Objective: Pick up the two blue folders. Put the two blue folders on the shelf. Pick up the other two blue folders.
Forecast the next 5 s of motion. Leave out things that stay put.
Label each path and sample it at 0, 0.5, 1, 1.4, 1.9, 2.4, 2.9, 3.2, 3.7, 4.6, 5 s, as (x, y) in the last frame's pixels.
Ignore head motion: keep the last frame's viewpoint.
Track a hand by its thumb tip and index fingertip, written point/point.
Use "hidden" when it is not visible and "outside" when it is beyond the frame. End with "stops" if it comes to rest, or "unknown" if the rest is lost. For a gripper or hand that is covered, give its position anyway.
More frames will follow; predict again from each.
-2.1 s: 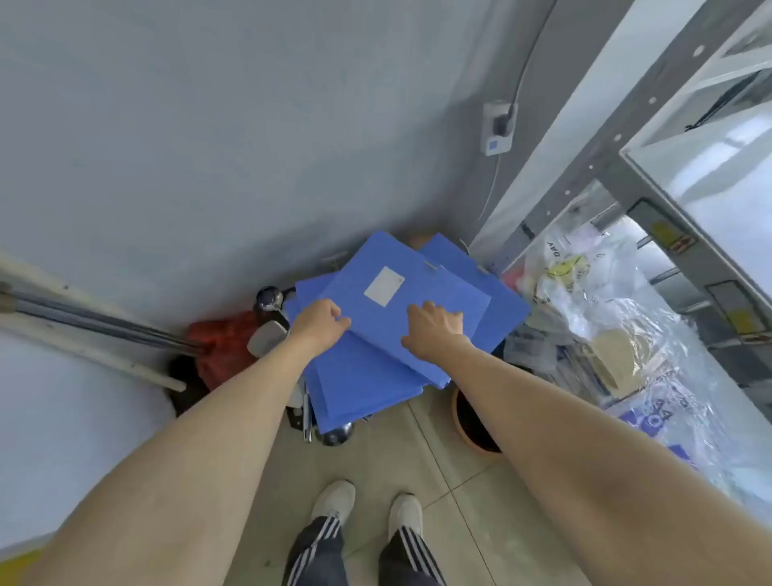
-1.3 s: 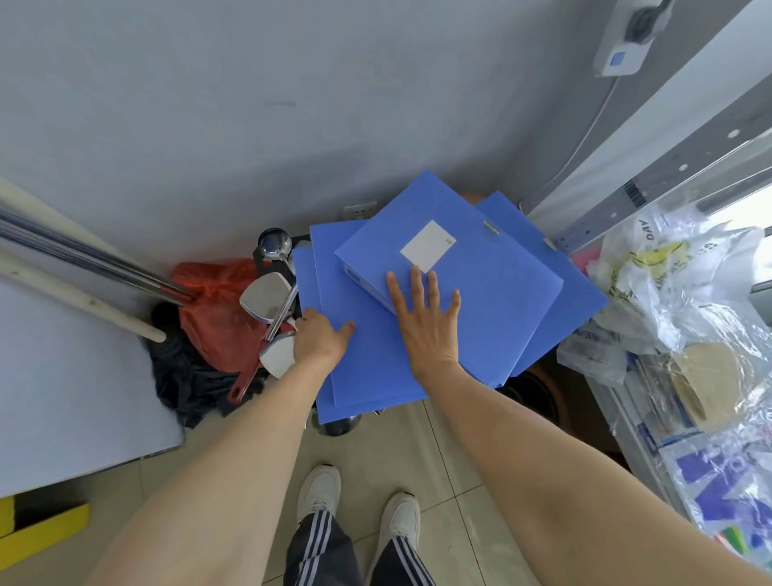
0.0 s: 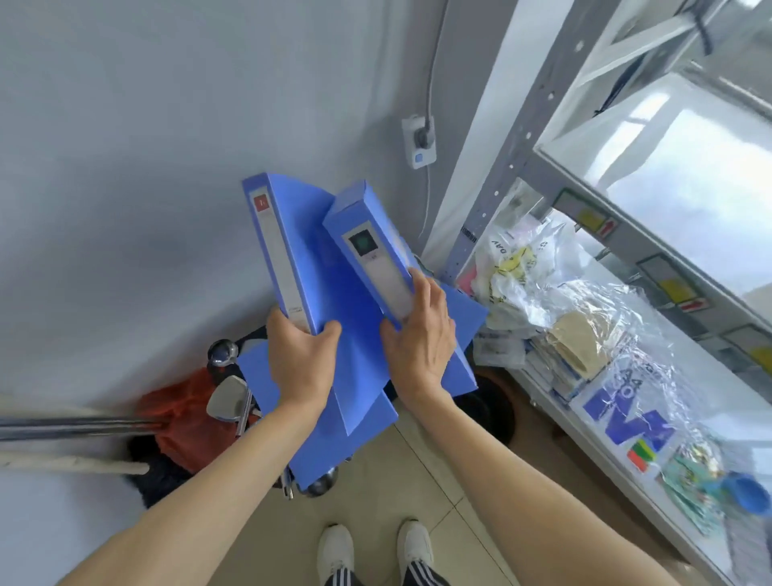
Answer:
thick blue box folder: (396, 280) (714, 98) outside outside outside outside stops
thin blue folder with red label: (316, 290) (567, 86) outside outside outside (762, 36) stops
thick blue box folder: (320, 429) (320, 429) (320, 429) (320, 429) (320, 429) (320, 429) (320, 429) (320, 429) (298, 383) (299, 349) (357, 304)
thick blue box folder: (464, 317) (464, 317) (464, 317) (464, 317) (464, 317) (464, 317) (464, 317) (464, 317) (464, 317) (422, 297) (444, 266)
left hand: (327, 327)/(309, 322) (516, 220)/(500, 169) outside (768, 86)/(737, 47) (746, 125)/(723, 49) (670, 150)/(664, 68) (305, 359)/(288, 352) (280, 408)/(266, 409) (287, 399)/(273, 413) (307, 342)/(289, 353) (358, 303)/(319, 302)
right hand: (388, 323)/(407, 270) (588, 218)/(724, 182) outside outside (753, 96)/outside (750, 172)/outside (395, 355)/(404, 324) (395, 373)/(378, 333) (400, 369)/(375, 330) (408, 322)/(417, 288) (424, 289)/(471, 272)

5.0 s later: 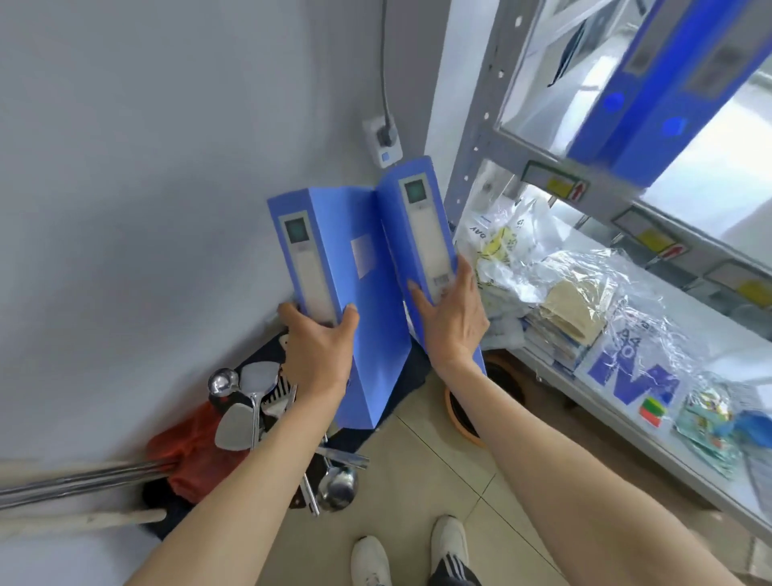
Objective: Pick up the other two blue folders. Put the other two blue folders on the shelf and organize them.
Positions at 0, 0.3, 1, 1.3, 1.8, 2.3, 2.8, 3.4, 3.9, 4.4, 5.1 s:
thick blue box folder: (694, 97) (694, 97) (694, 97) (694, 97) (694, 97) (694, 97) (694, 97) (693, 50) (709, 40) (705, 43) (714, 40)
thin blue folder with red label: (633, 85) (633, 85) (633, 85) (633, 85) (633, 85) (633, 85) (633, 85) outside outside outside outside
thick blue box folder: (344, 296) (398, 251) outside outside outside outside outside outside outside outside outside
thick blue box folder: (428, 254) (514, 242) outside outside outside outside outside outside outside outside outside
left hand: (348, 302)/(310, 309) (453, 272)/(395, 249) outside outside outside outside (722, 108)/(682, 65) (647, 155)/(634, 104) (713, 125)/(649, 92) (688, 135)/(642, 91) (682, 124)/(641, 73)
right hand: (412, 279)/(456, 256) (507, 268)/(578, 254) outside outside outside outside (735, 203)/outside (727, 204)/outside (713, 185)/outside (711, 181)/outside (720, 177)/outside

